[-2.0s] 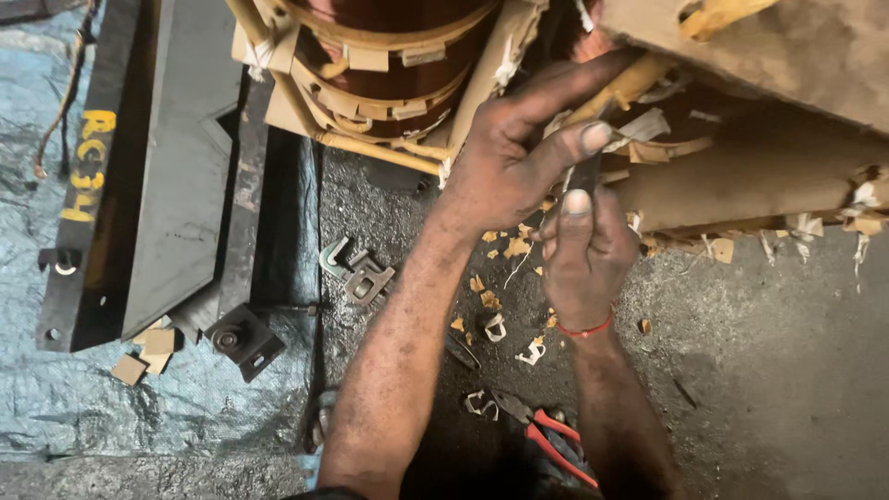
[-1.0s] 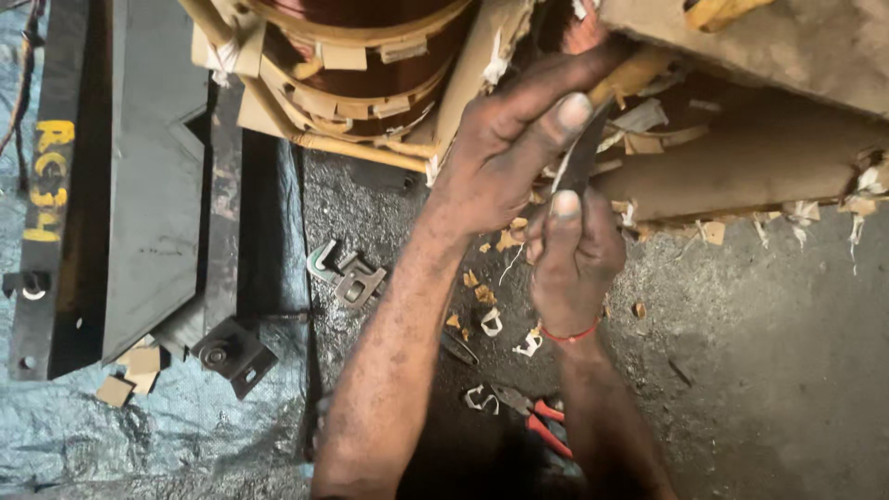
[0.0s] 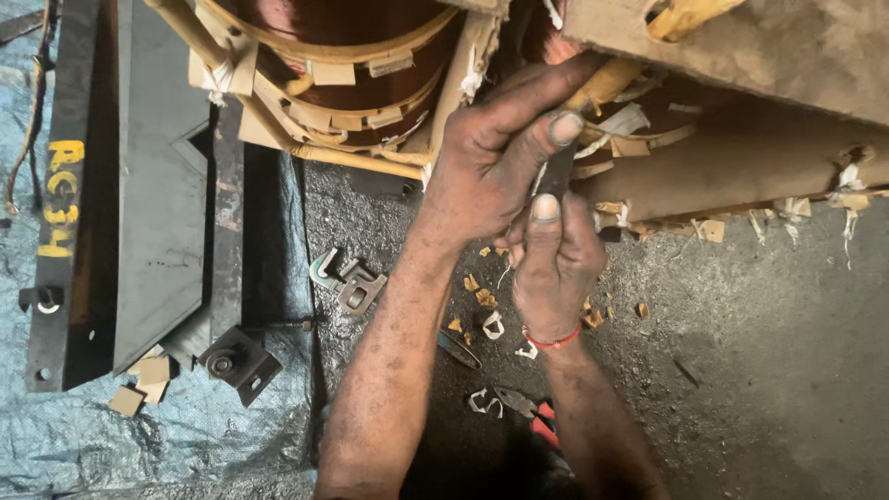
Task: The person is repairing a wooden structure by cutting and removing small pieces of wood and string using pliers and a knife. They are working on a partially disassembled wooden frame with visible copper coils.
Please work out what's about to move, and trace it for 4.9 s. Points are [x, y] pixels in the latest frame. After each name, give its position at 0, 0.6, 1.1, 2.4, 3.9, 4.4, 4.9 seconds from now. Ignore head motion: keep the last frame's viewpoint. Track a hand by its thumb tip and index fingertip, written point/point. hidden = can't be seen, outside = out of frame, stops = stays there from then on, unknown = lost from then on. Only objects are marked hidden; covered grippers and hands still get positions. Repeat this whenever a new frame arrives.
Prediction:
steel knife with dark handle: [556, 171] [563, 162] [570, 150] [655, 109] [630, 167] [690, 102] [632, 110]
wire lead in yellow paper sleeve: [681, 19] [708, 4] outside outside outside outside outside
left hand: [576, 130]/[583, 81] [584, 122]/[587, 83] [577, 116]/[581, 80] [556, 93]/[523, 38] [547, 52]/[558, 42] [568, 69]/[567, 33] [571, 50]/[569, 39]
right hand: [547, 204]/[525, 204] [555, 185]/[535, 187] [566, 179]/[547, 161] [588, 110]/[600, 87] [617, 96]/[634, 71] [643, 93]/[647, 125] [572, 155]/[586, 147]

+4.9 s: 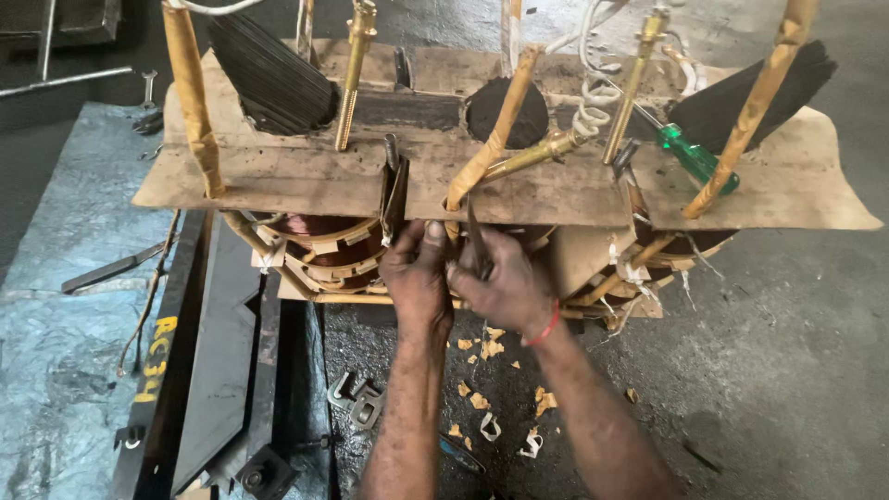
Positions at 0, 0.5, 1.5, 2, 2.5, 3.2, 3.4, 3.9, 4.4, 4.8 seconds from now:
steel knife with dark handle: [475, 243] [521, 277] [510, 166] stops
wire lead in yellow paper sleeve: [489, 150] [466, 152] [478, 130] [505, 138] [477, 133] [510, 146] [513, 140] [501, 143] stops
left hand: [436, 226]/[437, 222] [416, 231]/[421, 226] [449, 251]/[439, 236] [463, 227]/[455, 230] [463, 242]/[460, 228] [454, 233]/[468, 221] [449, 224]/[463, 222] [463, 224]/[459, 216] [452, 226]/[447, 224] [482, 236]/[483, 229]
right hand: [451, 269]/[462, 265] [484, 275]/[488, 242] [505, 198]/[505, 189] [489, 258]/[495, 250] [485, 231]/[483, 219] [486, 219]/[494, 232] [485, 232]/[491, 222] [467, 265]/[456, 224] [486, 251]/[491, 214] [487, 245]/[492, 214]

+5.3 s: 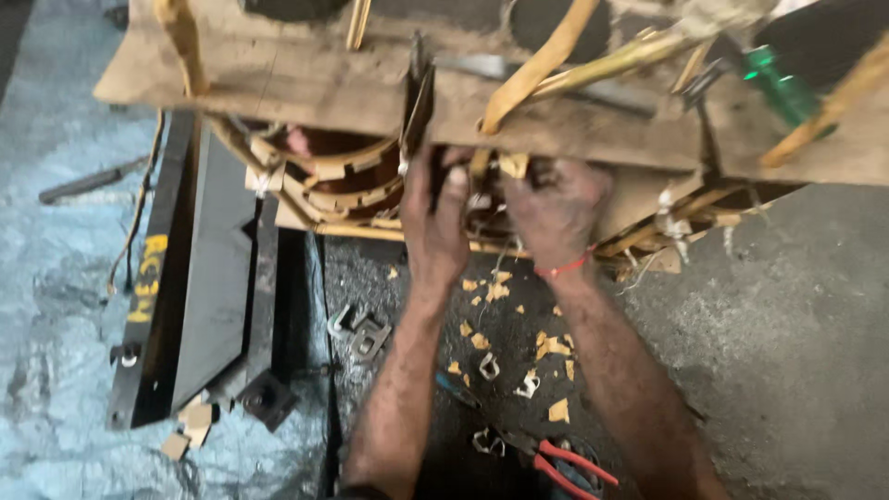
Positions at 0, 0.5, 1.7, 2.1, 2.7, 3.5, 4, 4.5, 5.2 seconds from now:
wire lead in yellow paper sleeve: [535, 69] [513, 104] [504, 119] [498, 119] [487, 122] [504, 125] [513, 125] [503, 127] [487, 127]
torn strip of yellow paper: [513, 164] [495, 170] [528, 180] [491, 197] [522, 258] hidden hidden hidden hidden
left hand: [459, 171]/[440, 131] [458, 165]/[445, 135] [458, 176]/[450, 139] [457, 171]/[442, 145] [517, 292]/[518, 286] [462, 201]/[462, 175] [462, 195]/[455, 154] [464, 185]/[459, 152] [476, 185]/[465, 174]
right hand: [513, 165]/[516, 165] [472, 199]/[476, 205] [504, 160]/[514, 165] [475, 197]/[465, 172] [521, 192]/[509, 185] [475, 183]/[479, 189] [502, 178]/[494, 178] [498, 174]/[497, 168] [502, 195]/[502, 174]

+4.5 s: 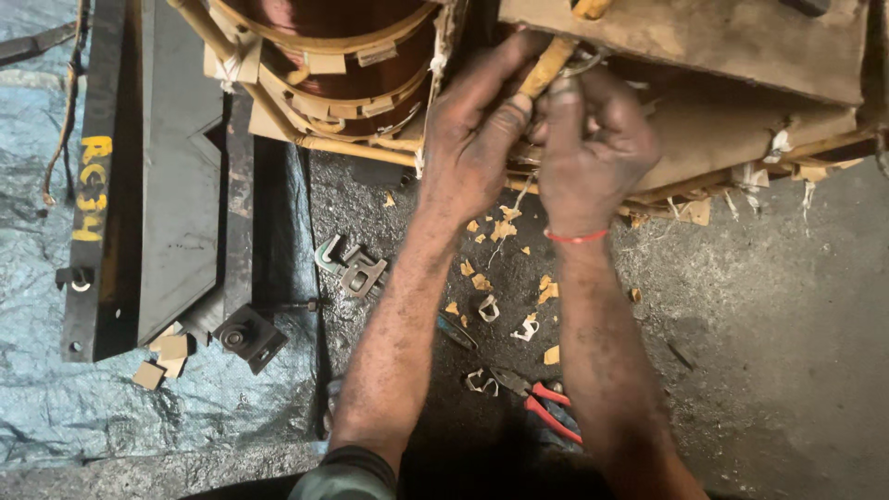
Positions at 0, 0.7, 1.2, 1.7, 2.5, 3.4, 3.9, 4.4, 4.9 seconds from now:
wire lead in yellow paper sleeve: [590, 8] [577, 4] outside outside outside outside outside outside outside
left hand: [519, 96]/[520, 42] [549, 101]/[540, 81] [532, 117]/[525, 72] [516, 117]/[533, 49] [509, 74]/[512, 33] [485, 83]/[495, 76] [511, 77]/[508, 60] [523, 156]/[529, 114] [547, 106]/[525, 62]
right hand: [567, 84]/[566, 76] [571, 118]/[578, 86] [571, 117]/[583, 79] [561, 91]/[562, 75] [514, 145]/[511, 66] [542, 160]/[568, 111] [533, 159]/[547, 121] [575, 120]/[579, 88] [798, 10]/outside

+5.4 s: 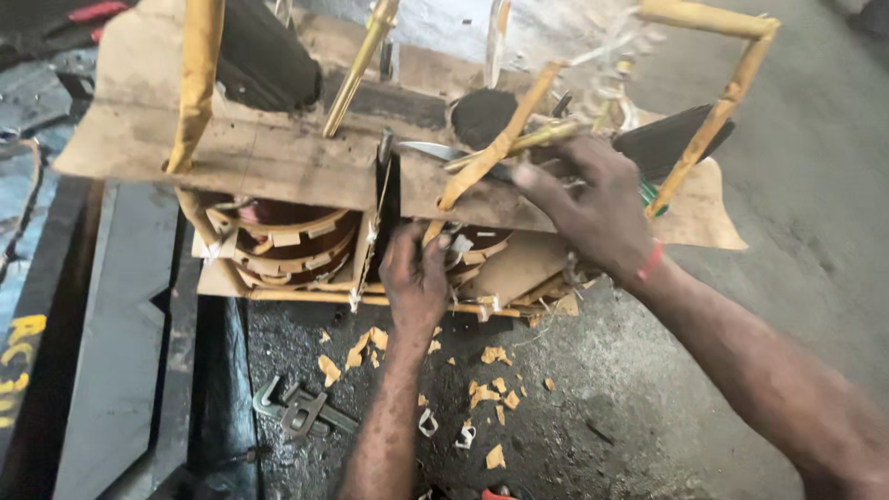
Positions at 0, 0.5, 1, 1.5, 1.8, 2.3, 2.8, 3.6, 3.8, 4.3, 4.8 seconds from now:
brass threaded rod on coiled wire: [528, 142] [645, 110] [587, 88] [587, 88] [587, 88] [587, 88] hidden hidden hidden hidden hidden
wire lead in yellow paper sleeve: [493, 150] [487, 147] [487, 145] [468, 137] [473, 147] [502, 87] [512, 96] [437, 217] [418, 247] [446, 225] [477, 199]
left hand: [438, 239]/[426, 229] [434, 241]/[422, 227] [428, 239]/[425, 227] [432, 232]/[430, 227] [426, 229]/[420, 224] [415, 238]/[411, 229] [416, 234]/[414, 221] [426, 245]/[427, 224] [429, 244]/[425, 234] [457, 243]/[447, 234] [476, 242]/[470, 238]
right hand: [523, 177]/[535, 170] [681, 78]/[662, 125] [524, 82]/[478, 103] [487, 44]/[457, 69] [490, 61]/[471, 63] [428, 194]/[390, 177] [460, 182]/[483, 174] [485, 216]/[484, 199] [529, 254]/[524, 244] [491, 267]/[514, 236] [464, 254]/[476, 235]

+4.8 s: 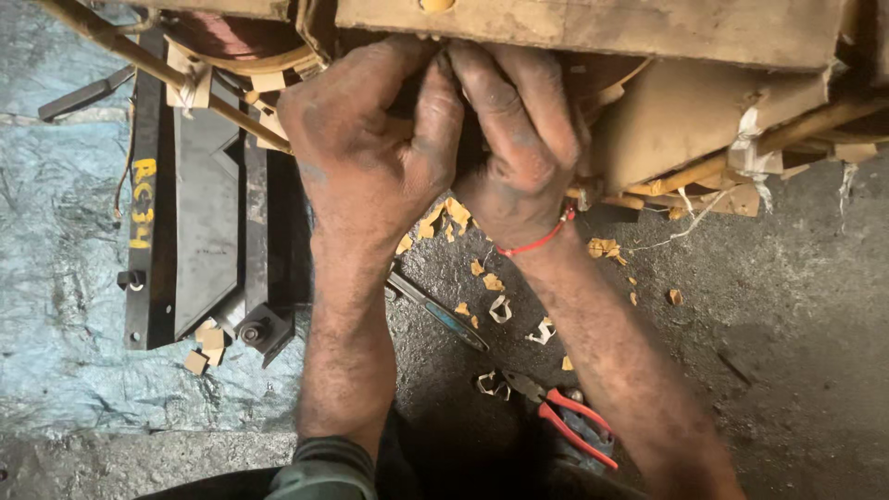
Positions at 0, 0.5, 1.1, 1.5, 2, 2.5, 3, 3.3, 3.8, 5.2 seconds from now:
left hand: [446, 58]/[434, 48] [448, 64]/[436, 71] [457, 89]/[447, 53] [465, 85]/[452, 62] [431, 69]/[431, 44] [444, 60]/[434, 26] [414, 29]/[413, 14] [428, 52]/[422, 26] [477, 76]/[470, 24] [459, 75]/[464, 25]
right hand: [454, 85]/[461, 40] [451, 88]/[475, 44] [472, 90]/[480, 50] [473, 94]/[478, 52] [461, 115]/[469, 45] [448, 118]/[433, 53] [481, 103]/[466, 44] [482, 101]/[483, 45] [494, 112]/[514, 40] [483, 122]/[494, 18]

